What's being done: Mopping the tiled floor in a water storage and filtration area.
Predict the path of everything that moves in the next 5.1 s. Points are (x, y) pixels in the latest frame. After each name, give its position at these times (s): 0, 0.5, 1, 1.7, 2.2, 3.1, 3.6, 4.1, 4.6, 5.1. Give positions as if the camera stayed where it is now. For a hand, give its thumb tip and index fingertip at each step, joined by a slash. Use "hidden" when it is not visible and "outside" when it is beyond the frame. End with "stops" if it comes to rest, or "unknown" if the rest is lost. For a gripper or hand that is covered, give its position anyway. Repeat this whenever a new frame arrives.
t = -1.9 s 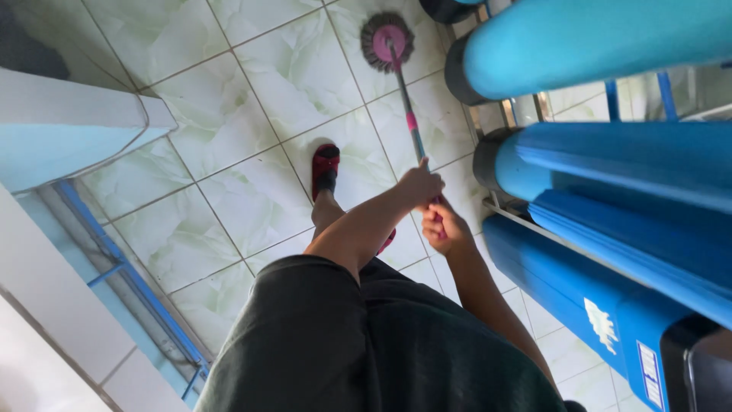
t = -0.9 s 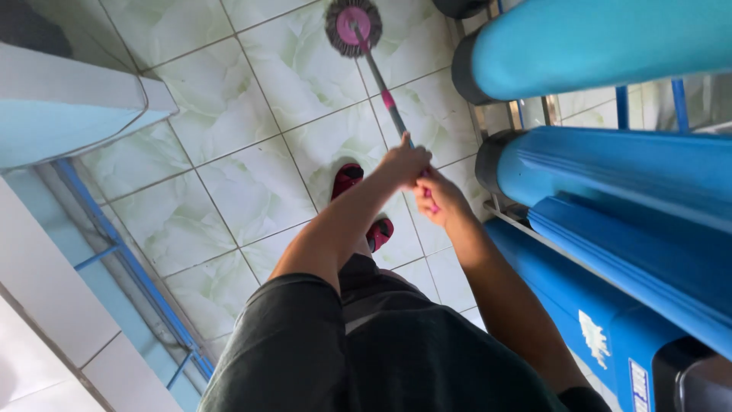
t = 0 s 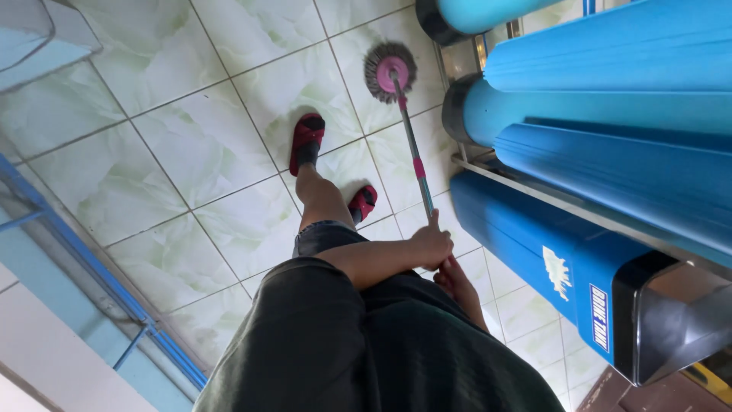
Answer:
pink and gray spin mop: (419, 167) (412, 83) (350, 42) (388, 250) (358, 174) (358, 254) (349, 272) (245, 175) (272, 248) (324, 314)
left hand: (434, 258)/(438, 245) (420, 167)/(423, 162) (374, 137)/(384, 126) (420, 314)/(419, 311) (386, 243)/(390, 232) (391, 303)/(393, 294) (380, 324)/(385, 314) (281, 247)/(283, 213) (319, 296)/(318, 281) (373, 369)/(373, 347)
right hand: (447, 261)/(442, 248) (418, 168)/(416, 165) (383, 133)/(381, 132) (433, 333)/(430, 317) (385, 266)/(390, 243) (399, 338)/(401, 311) (389, 348)/(391, 325) (280, 248)/(285, 214) (313, 331)/(318, 295) (375, 374)/(376, 347)

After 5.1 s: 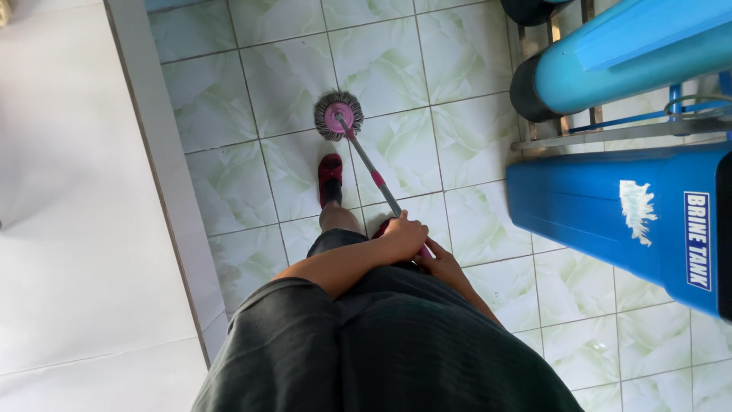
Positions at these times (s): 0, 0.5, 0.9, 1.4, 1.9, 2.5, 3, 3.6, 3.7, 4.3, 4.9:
pink and gray spin mop: (377, 179) (326, 66) outside (333, 146) (335, 175) (248, 82) (280, 206) (367, 295) (347, 292) (311, 273) (381, 366)
left hand: (415, 255)/(418, 233) (352, 141)/(358, 125) (310, 86)/(318, 61) (379, 214)/(377, 196) (387, 240)/(387, 229) (292, 138)/(293, 128) (349, 238)/(336, 225) (435, 349)/(432, 336) (408, 350)/(405, 337) (362, 321)/(362, 310) outside
right hand: (417, 255)/(422, 235) (346, 145)/(352, 126) (309, 78)/(317, 56) (374, 221)/(373, 203) (380, 249)/(378, 239) (288, 147)/(286, 124) (343, 250)/(332, 230) (437, 363)/(432, 345) (406, 362)/(403, 346) (357, 348)/(355, 330) outside

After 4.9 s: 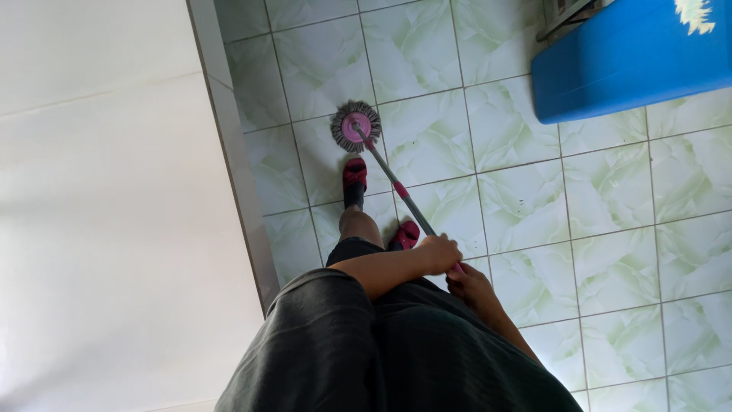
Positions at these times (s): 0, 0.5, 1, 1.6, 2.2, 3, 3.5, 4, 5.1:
pink and gray spin mop: (400, 190) (341, 60) (361, 75) (418, 171) (371, 24) (448, 144) (458, 83) outside (526, 151)
left hand: (449, 265)/(453, 262) (373, 140)/(378, 136) (400, 153)/(405, 142) (445, 253)/(450, 245) (388, 110)/(394, 103) (462, 231)/(470, 223) (474, 160)/(479, 153) (467, 69)/(474, 60) (530, 230)/(539, 224)
right hand: (451, 270)/(447, 270) (364, 134)/(368, 132) (394, 151)/(393, 143) (452, 252)/(449, 246) (383, 97)/(387, 92) (470, 233)/(473, 227) (474, 158)/(478, 150) (470, 51)/(469, 51) (546, 229)/(544, 222)

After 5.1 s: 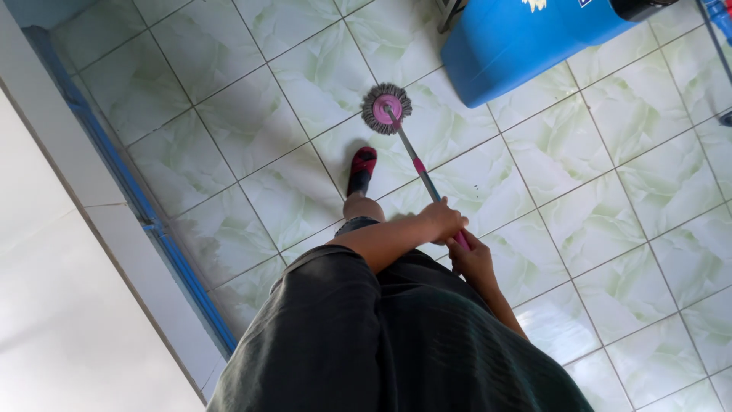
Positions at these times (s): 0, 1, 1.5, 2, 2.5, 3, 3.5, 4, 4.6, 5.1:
pink and gray spin mop: (419, 166) (361, 12) (431, 103) (465, 129) (464, 108) (441, 40) (489, 135) (519, 224) (463, 128) (467, 203)
left hand: (449, 237)/(457, 228) (399, 85)/(404, 75) (474, 178)/(479, 168) (505, 202)/(513, 189) (510, 188)/(516, 183) (478, 110)/(481, 103) (510, 211)/(514, 208) (549, 307)/(553, 298) (483, 189)/(484, 181) (506, 270)/(509, 257)
right hand: (450, 240)/(452, 230) (391, 74)/(394, 67) (478, 173)/(478, 165) (512, 195)/(513, 188) (516, 187)/(518, 181) (480, 109)/(479, 107) (527, 212)/(521, 213) (565, 314)/(563, 304) (483, 197)/(481, 198) (509, 287)/(507, 289)

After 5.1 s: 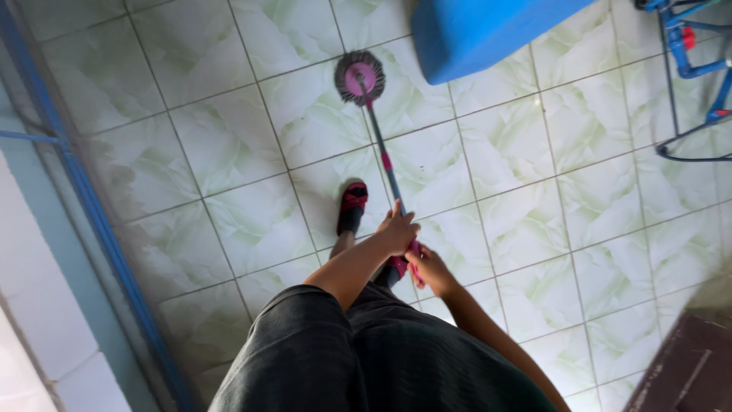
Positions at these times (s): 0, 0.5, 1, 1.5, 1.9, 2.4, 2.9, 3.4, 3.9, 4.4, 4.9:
pink and gray spin mop: (387, 161) (399, 206) (353, 102) (352, 130) (376, 248) (347, 229) (274, 112) (294, 202) (315, 281) (268, 210) (212, 144)
left hand: (415, 241)/(422, 228) (431, 288)/(436, 272) (380, 182)/(386, 173) (380, 208)/(386, 199) (420, 321)/(421, 294) (386, 297)/(392, 278) (315, 182)/(319, 172) (339, 266)/(341, 252) (361, 342)/(367, 320) (322, 275)/(326, 256) (258, 217)/(266, 205)
right hand: (409, 255)/(408, 257) (434, 291)/(432, 288) (373, 179)/(375, 189) (374, 214)/(373, 210) (420, 329)/(415, 318) (381, 305)/(377, 301) (301, 185)/(296, 187) (326, 274)/(323, 279) (359, 354)/(355, 345) (305, 281)/(302, 287) (236, 216)/(237, 222)

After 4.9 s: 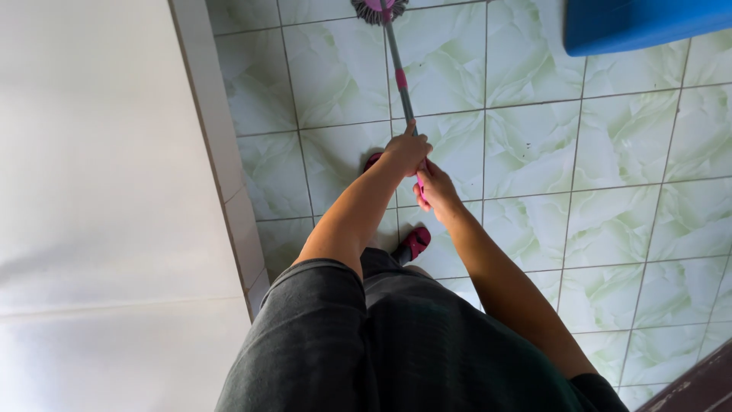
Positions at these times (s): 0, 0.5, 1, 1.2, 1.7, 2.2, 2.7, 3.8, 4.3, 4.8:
pink and gray spin mop: (400, 79) (411, 192) (415, 229) (398, 193) (332, 66) (341, 144) (412, 287) (368, 293) (422, 361) (395, 293)
left hand: (416, 167)/(423, 156) (440, 267)/(444, 249) (446, 298)/(448, 280) (434, 268)/(436, 252) (365, 146)/(373, 132) (386, 210)/(388, 196) (465, 339)/(464, 324) (402, 351)/(406, 334) outside (414, 351)/(418, 336)
right hand: (420, 163)/(410, 169) (446, 276)/(436, 270) (456, 310)/(447, 302) (440, 276)/(430, 272) (367, 141)/(362, 138) (388, 215)/(383, 210) (482, 349)/(474, 342) (409, 370)/(405, 354) outside (424, 368)/(418, 355)

